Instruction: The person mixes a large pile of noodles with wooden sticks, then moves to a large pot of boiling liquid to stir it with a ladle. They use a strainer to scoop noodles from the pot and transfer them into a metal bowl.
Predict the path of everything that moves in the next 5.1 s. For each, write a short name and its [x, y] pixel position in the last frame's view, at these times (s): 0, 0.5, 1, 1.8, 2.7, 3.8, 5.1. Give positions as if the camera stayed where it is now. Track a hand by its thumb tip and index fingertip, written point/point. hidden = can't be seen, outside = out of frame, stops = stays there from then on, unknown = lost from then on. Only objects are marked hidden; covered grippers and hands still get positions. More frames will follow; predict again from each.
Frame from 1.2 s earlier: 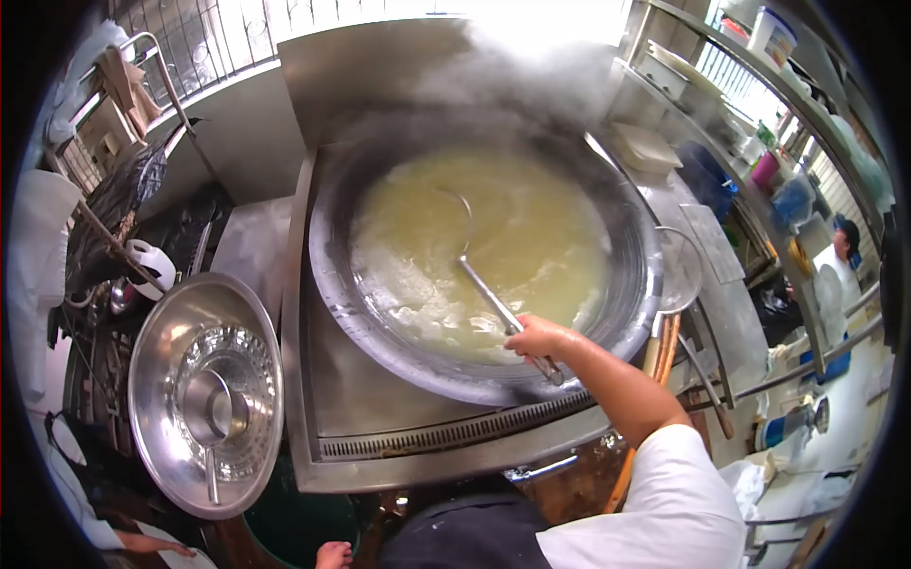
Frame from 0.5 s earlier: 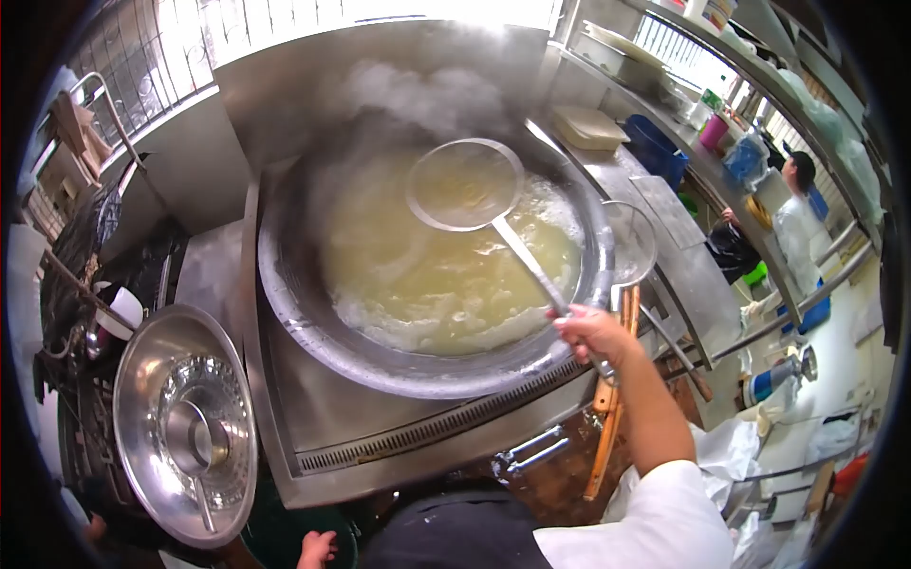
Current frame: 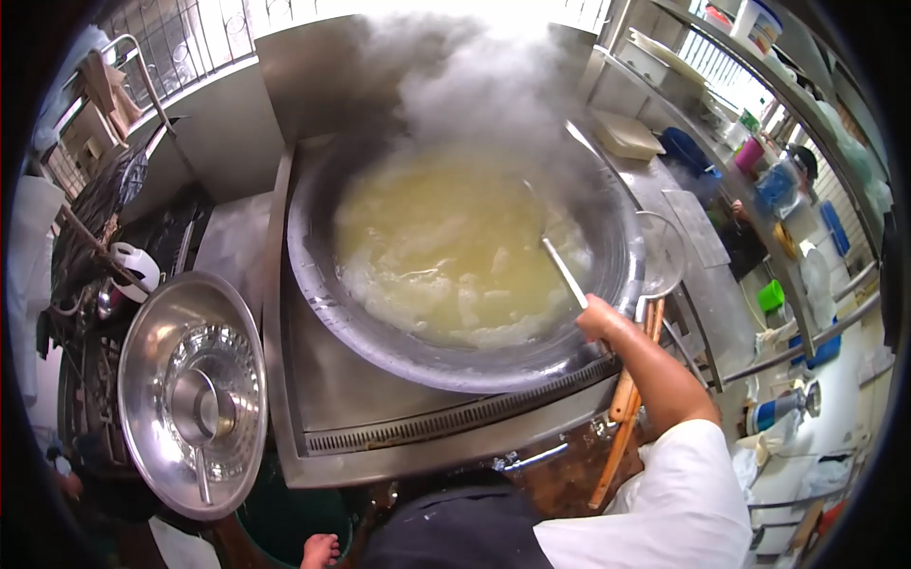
long-handled metal mesh strainer: [548, 246] [451, 285] [486, 277] [467, 310] [551, 281] [400, 442] [81, 478]
small clump of yellow noodles: hidden hidden [412, 289] [426, 273] hidden [384, 398] [61, 444]
left hand: [336, 534]/[333, 537] [334, 532]/[333, 534] [332, 518]/[330, 521] [330, 521]/[328, 524] [345, 530]/[346, 534] [324, 546]/[335, 546] [119, 530]/[118, 523]
right hand: [582, 318]/[582, 309] [500, 358]/[497, 353] [549, 370]/[545, 361] [548, 406]/[530, 397] [595, 359]/[599, 351] [406, 545]/[414, 528] outside

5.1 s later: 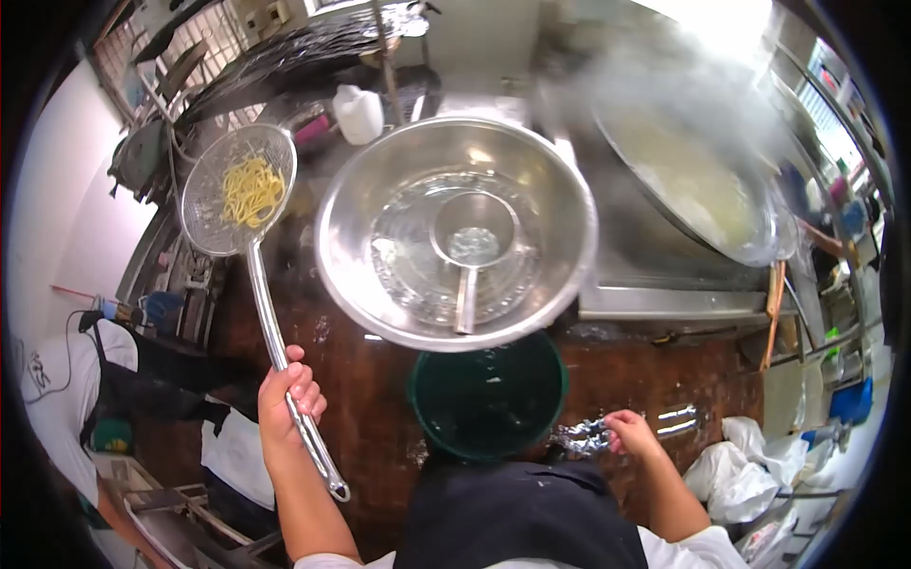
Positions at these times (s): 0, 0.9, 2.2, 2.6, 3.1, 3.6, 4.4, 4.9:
long-handled metal mesh strainer: [256, 259] [285, 251] [716, 300] [698, 305] [683, 312] [682, 318] [699, 323] [698, 307]
left hand: [295, 362]/[297, 350] [295, 303]/[291, 298] [672, 452]/[669, 428] [632, 439]/[620, 430] [634, 400]/[620, 397] [631, 405]/[619, 404] [627, 397]/[617, 398] [631, 389]/[623, 391]
right hand: [605, 418]/[604, 422] [552, 473]/[559, 476] [725, 431]/[731, 416] [729, 416]/[733, 402] [731, 419]/[734, 402] [725, 426]/[728, 415] [720, 437]/[720, 436] [730, 423]/[730, 421]

